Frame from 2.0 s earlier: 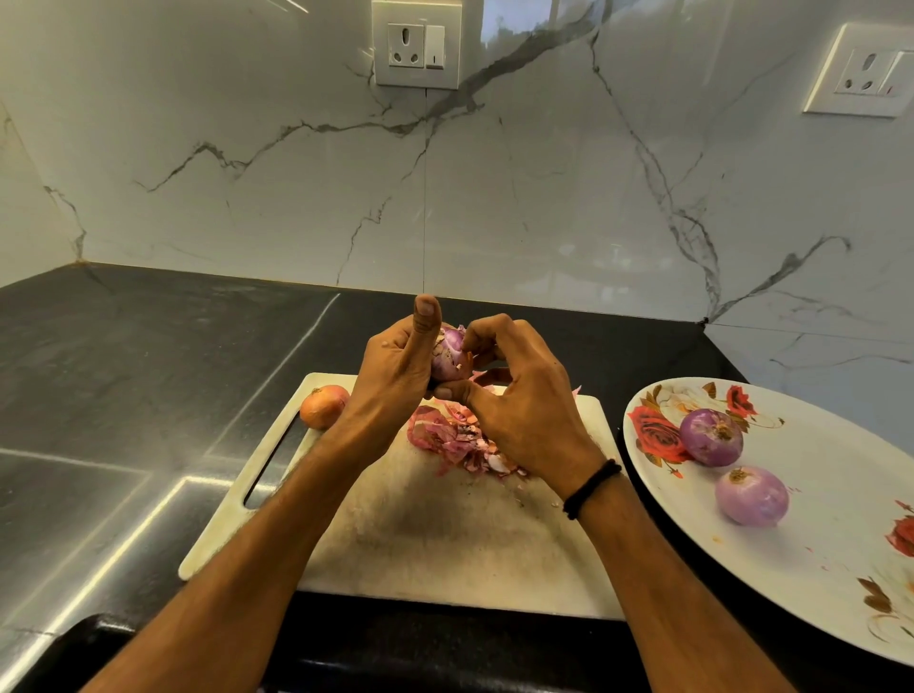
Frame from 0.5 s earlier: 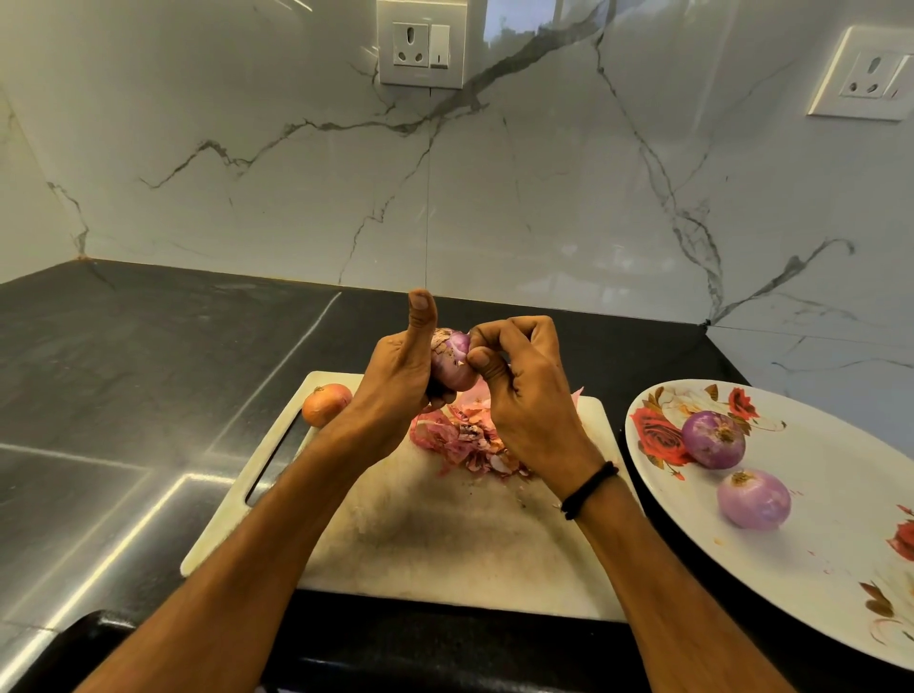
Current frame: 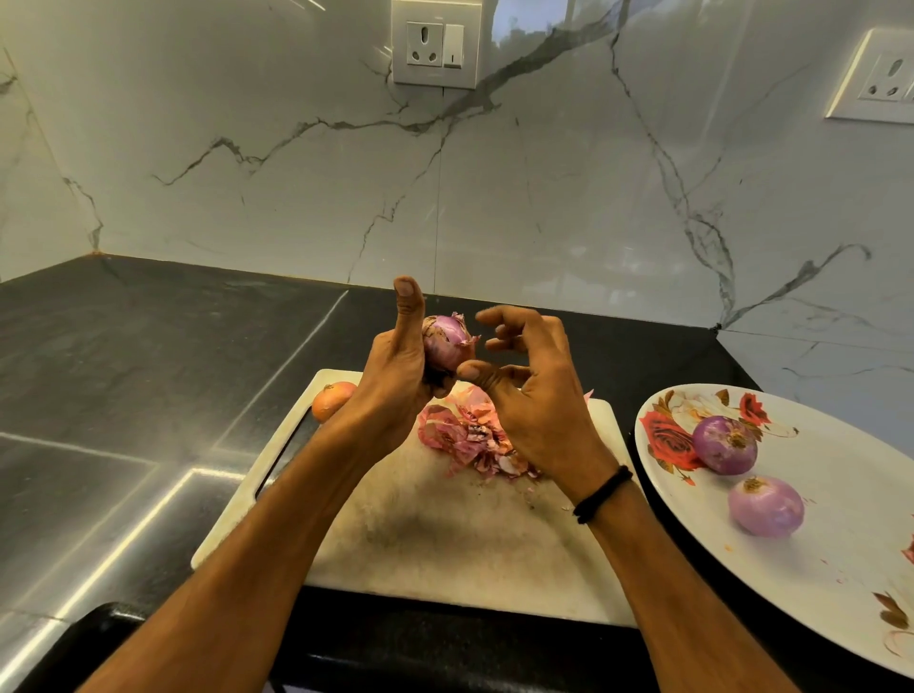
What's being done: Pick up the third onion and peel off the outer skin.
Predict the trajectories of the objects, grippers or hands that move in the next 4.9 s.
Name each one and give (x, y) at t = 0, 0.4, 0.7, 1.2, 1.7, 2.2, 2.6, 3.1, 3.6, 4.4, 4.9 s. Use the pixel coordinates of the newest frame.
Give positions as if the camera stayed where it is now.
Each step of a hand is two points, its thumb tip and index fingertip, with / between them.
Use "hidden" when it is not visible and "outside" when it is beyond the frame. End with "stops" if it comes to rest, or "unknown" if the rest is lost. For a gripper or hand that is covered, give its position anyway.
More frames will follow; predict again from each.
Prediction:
partly peeled red onion: (447, 343) (450, 347) (433, 331) (435, 331) (445, 334) (446, 339) (458, 346) stops
left hand: (404, 288)/(462, 361) (415, 291)/(473, 370) (383, 276)/(459, 345) (381, 277)/(456, 326) (397, 287)/(454, 332) (399, 284)/(453, 337) (422, 294)/(466, 343) (432, 298)/(480, 346) (452, 304)/(461, 362) (454, 308)/(472, 363) (450, 299)/(468, 352)
right hand: (458, 359)/(478, 321) (484, 355)/(484, 341) (476, 359)/(476, 348) (484, 365)/(487, 360) (474, 379)/(484, 372) (483, 354)/(500, 354) (512, 329)/(506, 318) (449, 386)/(480, 322) (442, 391)/(479, 336) (448, 383)/(483, 340) (478, 349)/(487, 316)

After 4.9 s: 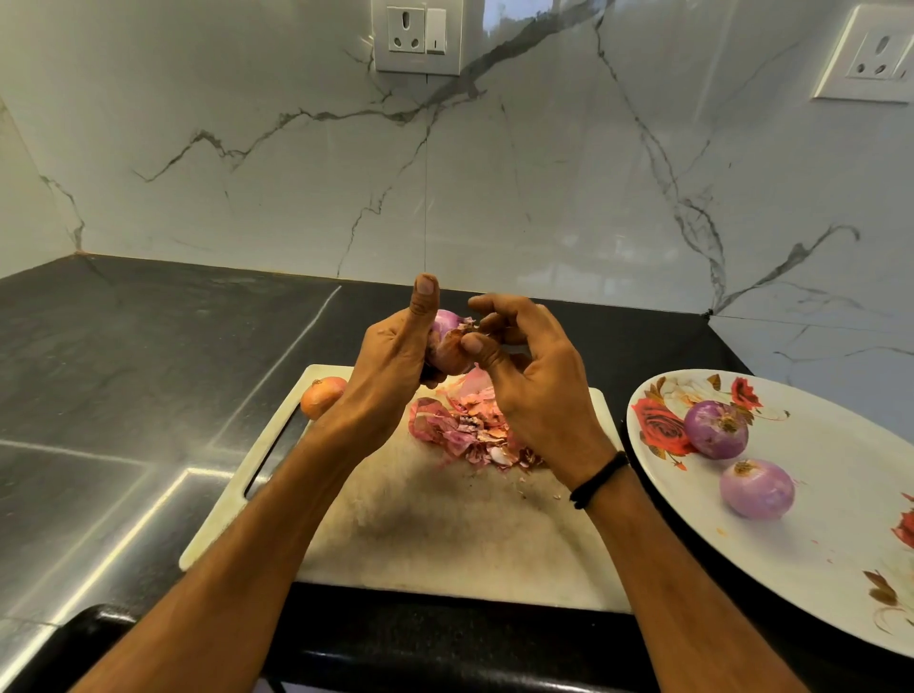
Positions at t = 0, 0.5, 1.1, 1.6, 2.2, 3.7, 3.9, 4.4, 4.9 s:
partly peeled red onion: (450, 342) (452, 346) (441, 337) (429, 328) (446, 344) (445, 338) (446, 339) (451, 342) (432, 328)
left hand: (434, 289)/(457, 343) (442, 293)/(458, 351) (418, 284)/(451, 345) (391, 273)/(440, 320) (433, 294)/(451, 349) (433, 291)/(447, 332) (436, 294)/(447, 335) (440, 302)/(450, 342) (403, 278)/(436, 339)
right hand: (466, 339)/(474, 306) (474, 338)/(475, 330) (461, 347)/(468, 314) (477, 343)/(481, 313) (459, 345)/(467, 328) (460, 347)/(465, 317) (462, 346)/(466, 324) (463, 350)/(467, 335) (457, 355)/(459, 347)

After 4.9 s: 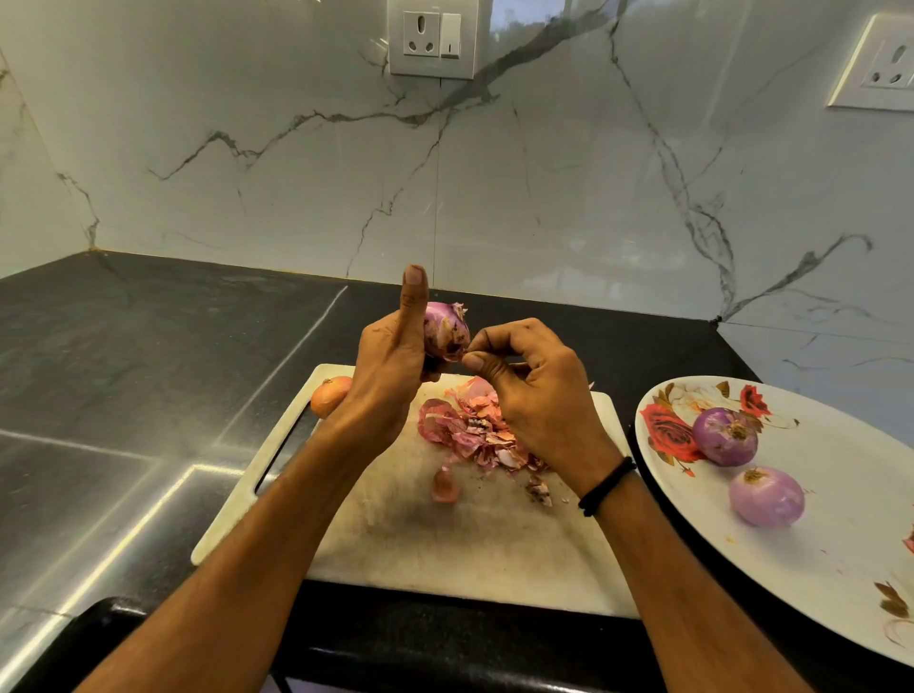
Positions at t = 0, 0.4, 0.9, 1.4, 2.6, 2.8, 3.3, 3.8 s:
partly peeled red onion: (444, 330) (437, 327) (452, 338) (457, 341) stops
left hand: (418, 280)/(448, 341) (400, 272)/(448, 330) (434, 286)/(460, 350) (443, 288)/(469, 335) (455, 297)/(457, 349) (449, 295)/(456, 343) (452, 295)/(458, 345) (452, 295)/(466, 344)
right hand: (468, 357)/(470, 349) (492, 349)/(495, 332) (468, 355)/(483, 339) (457, 365)/(476, 312) (460, 366)/(479, 340) (459, 365)/(481, 342) (460, 365)/(482, 347) (477, 349)/(484, 342)

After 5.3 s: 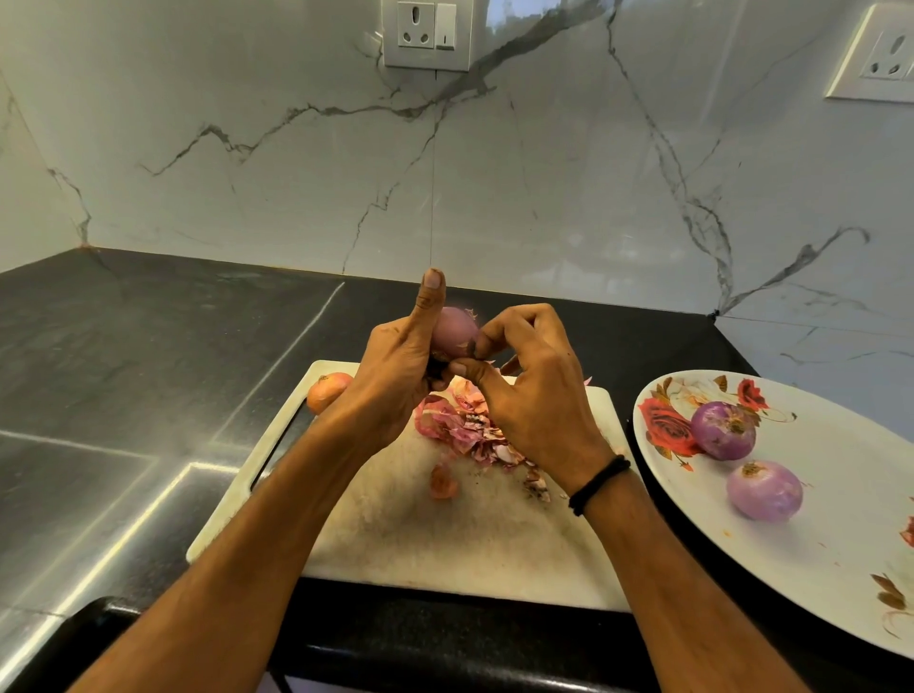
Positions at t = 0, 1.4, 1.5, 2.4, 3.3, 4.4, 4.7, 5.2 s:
partly peeled red onion: (453, 333) (450, 328) (453, 330) (460, 333) (461, 333) (473, 319) (474, 317) (474, 325)
left hand: (435, 281)/(465, 342) (420, 272)/(463, 325) (427, 275)/(469, 328) (446, 288)/(472, 343) (448, 292)/(459, 352) (449, 304)/(475, 317) (458, 314)/(474, 308) (469, 320)/(472, 298)
right hand: (462, 361)/(479, 346) (455, 357)/(486, 310) (454, 356)/(485, 314) (475, 350)/(480, 337) (471, 348)/(480, 323) (495, 331)/(507, 297) (498, 329)/(509, 305) (503, 339)/(506, 322)

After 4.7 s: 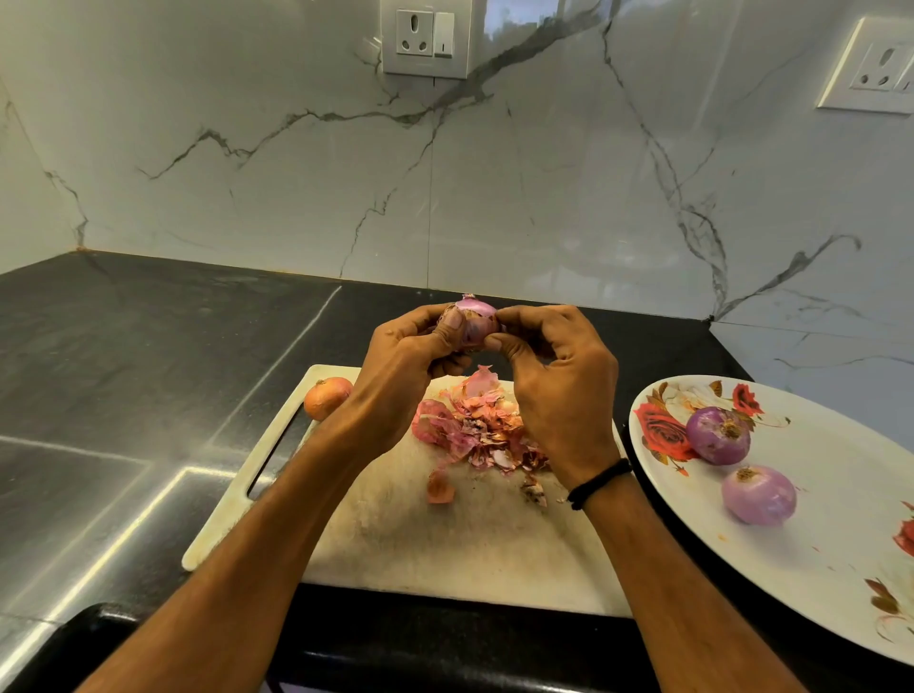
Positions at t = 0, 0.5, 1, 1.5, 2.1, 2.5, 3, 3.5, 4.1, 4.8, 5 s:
partly peeled red onion: (471, 323) (471, 330) (474, 334) (471, 322) (476, 337) (481, 340) (474, 338) (450, 321) (479, 331) (477, 339) (480, 347)
left hand: (455, 320)/(471, 314) (467, 325)/(469, 303) (469, 330)/(471, 302) (470, 324)/(467, 294) (477, 339)/(472, 307) (471, 323)/(474, 317) (455, 309)/(472, 347) (414, 292)/(447, 317) (456, 332)/(466, 317) (472, 341)/(473, 318) (473, 350)/(475, 324)
right hand: (495, 334)/(507, 311) (500, 344)/(503, 327) (498, 352)/(504, 339) (494, 343)/(505, 323) (482, 360)/(499, 346) (478, 358)/(503, 330) (480, 358)/(485, 345) (471, 353)/(503, 360) (490, 360)/(503, 304) (474, 362)/(500, 330) (467, 375)/(499, 346)

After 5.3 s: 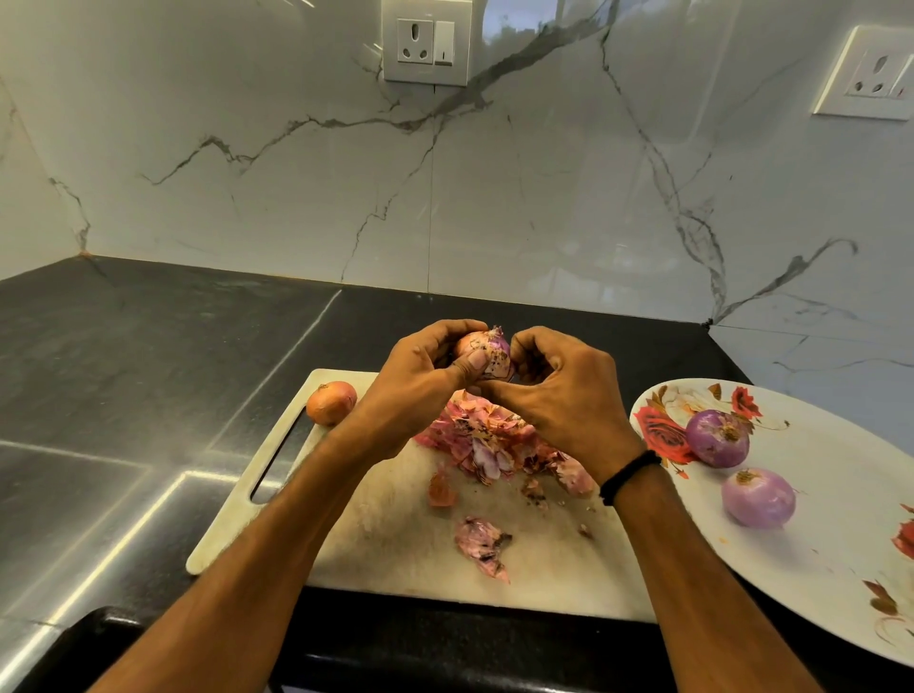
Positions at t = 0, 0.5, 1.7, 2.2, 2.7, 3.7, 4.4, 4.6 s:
partly peeled red onion: (484, 354) (479, 350) (450, 318) (464, 331) (462, 327) (472, 332) (477, 342) (479, 343)
left hand: (476, 361)/(483, 327) (472, 348)/(477, 324) (440, 315)/(450, 301) (477, 346)/(469, 303) (469, 346)/(458, 300) (482, 349)/(468, 305) (470, 352)/(474, 314) (479, 365)/(480, 315)
right hand: (472, 382)/(502, 358) (473, 376)/(505, 382) (481, 406)/(483, 397) (494, 346)/(500, 323) (501, 356)/(501, 351) (500, 357)/(503, 348) (468, 372)/(502, 323) (476, 371)/(504, 327)

